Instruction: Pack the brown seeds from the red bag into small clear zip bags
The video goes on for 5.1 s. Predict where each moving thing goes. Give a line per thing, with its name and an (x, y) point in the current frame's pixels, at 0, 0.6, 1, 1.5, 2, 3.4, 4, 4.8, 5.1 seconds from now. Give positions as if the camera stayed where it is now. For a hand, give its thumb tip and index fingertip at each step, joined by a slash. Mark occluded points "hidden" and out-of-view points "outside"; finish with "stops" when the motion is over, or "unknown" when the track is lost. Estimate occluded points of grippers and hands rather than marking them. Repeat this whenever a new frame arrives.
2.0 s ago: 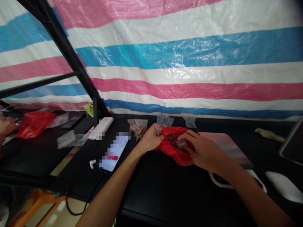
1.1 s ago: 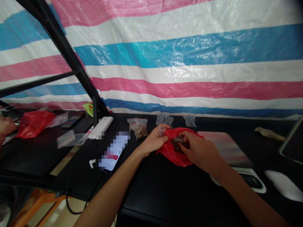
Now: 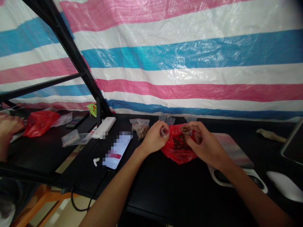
red plastic bag of seeds: (180, 145) (180, 145) (180, 145) (179, 145) (179, 144) (180, 150) (180, 150) (186, 147) (184, 146)
small clear scoop cup: (187, 131) (175, 133) (182, 134) (177, 144) (176, 142) (178, 133) (184, 144) stops
small clear zip bag: (164, 132) (168, 135) (160, 128) (163, 136) (161, 132) (170, 137) (166, 131) (213, 139) (218, 143)
left hand: (168, 134)/(168, 132) (176, 139)/(174, 134) (169, 128)/(164, 128) (168, 147)/(166, 139) (167, 139)/(166, 134) (182, 142)/(176, 135) (171, 133)/(168, 126) (183, 140)/(182, 129) (174, 133)/(176, 128)
right hand: (187, 137)/(185, 127) (180, 139)/(177, 128) (188, 139)/(182, 131) (183, 147)/(182, 144) (181, 146)/(182, 146) (186, 136)/(179, 129) (188, 142)/(179, 130) (214, 125)/(211, 123) (214, 134)/(207, 131)

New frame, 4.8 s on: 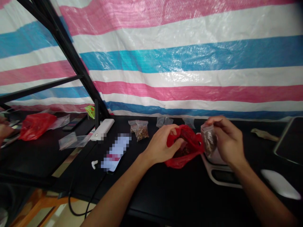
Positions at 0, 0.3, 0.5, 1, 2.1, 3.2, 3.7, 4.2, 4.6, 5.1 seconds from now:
small clear zip bag: (209, 139) (214, 143) (218, 147) (218, 147) (209, 136) (192, 144) (210, 138) (216, 144) stops
left hand: (181, 141)/(180, 130) (172, 134)/(174, 129) (167, 140)/(173, 131) (168, 139)/(172, 127) (164, 129)/(168, 126) (163, 129)/(167, 128) (163, 129)/(167, 129) (171, 141)/(176, 134) (167, 135)/(170, 133) (165, 129)/(168, 126)
right hand: (210, 125)/(208, 124) (211, 134)/(204, 131) (215, 131)/(204, 126) (223, 136)/(212, 128) (202, 138)/(197, 131) (191, 146)/(182, 138) (205, 139)/(198, 137) (209, 140)/(205, 123) (209, 140)/(206, 125) (211, 150)/(208, 133)

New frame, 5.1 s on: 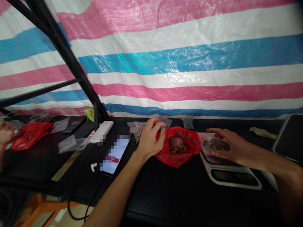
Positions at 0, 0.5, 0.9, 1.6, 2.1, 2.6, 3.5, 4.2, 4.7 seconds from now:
small clear zip bag: (215, 143) (203, 144) (192, 144) (213, 141) (221, 147) (221, 147) (215, 142) (188, 144) hidden
left hand: (163, 129)/(167, 126) (162, 128)/(166, 127) (160, 127)/(165, 128) (159, 127)/(164, 128) (159, 130)/(164, 128) (156, 134)/(162, 125) (157, 129)/(158, 124) stops

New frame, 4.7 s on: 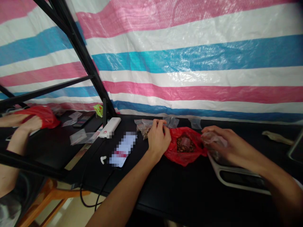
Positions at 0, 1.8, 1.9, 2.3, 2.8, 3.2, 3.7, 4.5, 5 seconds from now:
small clear zip bag: hidden (212, 136) (205, 133) (185, 140) (187, 142) (187, 143) (190, 142) (191, 143) (194, 142)
left hand: (164, 127)/(167, 124) (172, 130)/(175, 127) (180, 134)/(180, 130) (180, 127)/(183, 135) (186, 132)/(185, 137) (186, 132)/(184, 138) (189, 134)/(186, 136) (192, 137)/(186, 138) (192, 137)/(188, 138)

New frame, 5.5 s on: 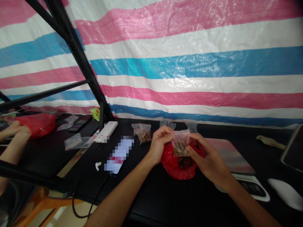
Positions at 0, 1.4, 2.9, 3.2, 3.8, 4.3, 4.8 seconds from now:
red plastic bag of seeds: (182, 160) (182, 160) (182, 160) (182, 160) (182, 160) (182, 160) (184, 153)
small clear zip bag: (180, 143) hidden (154, 141) stops
small clear zip bag: (164, 124) (164, 124) (184, 138) (183, 143) (172, 135) (174, 150) (170, 138)
left hand: (174, 133)/(169, 137) (167, 138)/(168, 133) (183, 148)/(184, 130) (186, 148)/(189, 134) (173, 139)/(174, 128) (177, 172)/(184, 139) (168, 144)/(170, 140)
right hand: (186, 145)/(183, 137) (189, 154)/(181, 153) (195, 140)/(194, 138) (192, 143)/(190, 137) (197, 140)/(196, 132) (188, 162)/(184, 158) (187, 155)/(181, 148)

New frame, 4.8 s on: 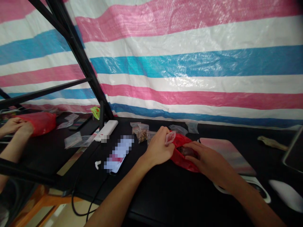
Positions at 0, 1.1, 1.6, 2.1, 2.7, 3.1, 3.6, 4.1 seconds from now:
red plastic bag of seeds: (185, 153) (183, 147) (184, 146) (184, 147) (188, 147) (184, 146) (182, 144) (182, 144)
small clear scoop cup: (188, 151) (184, 147) (186, 148) (187, 149) (188, 148) (187, 148) (186, 142) (186, 145)
small clear zip bag: (170, 137) (168, 139) (169, 140) (166, 140) (171, 143) (165, 139) (167, 136) (177, 148)
left hand: (168, 144)/(170, 140) (172, 142)/(171, 139) (174, 148)/(173, 140) (173, 144)/(170, 139) (182, 148)/(176, 139) (178, 139)/(171, 135) (169, 138)/(168, 123) (179, 151)/(183, 134)
right hand: (187, 154)/(182, 147) (187, 149)/(181, 144) (193, 151)/(182, 143) (188, 154)/(186, 151) (191, 150)/(185, 143) (188, 152)/(183, 147) (189, 146)/(186, 139) (186, 151)/(182, 143)

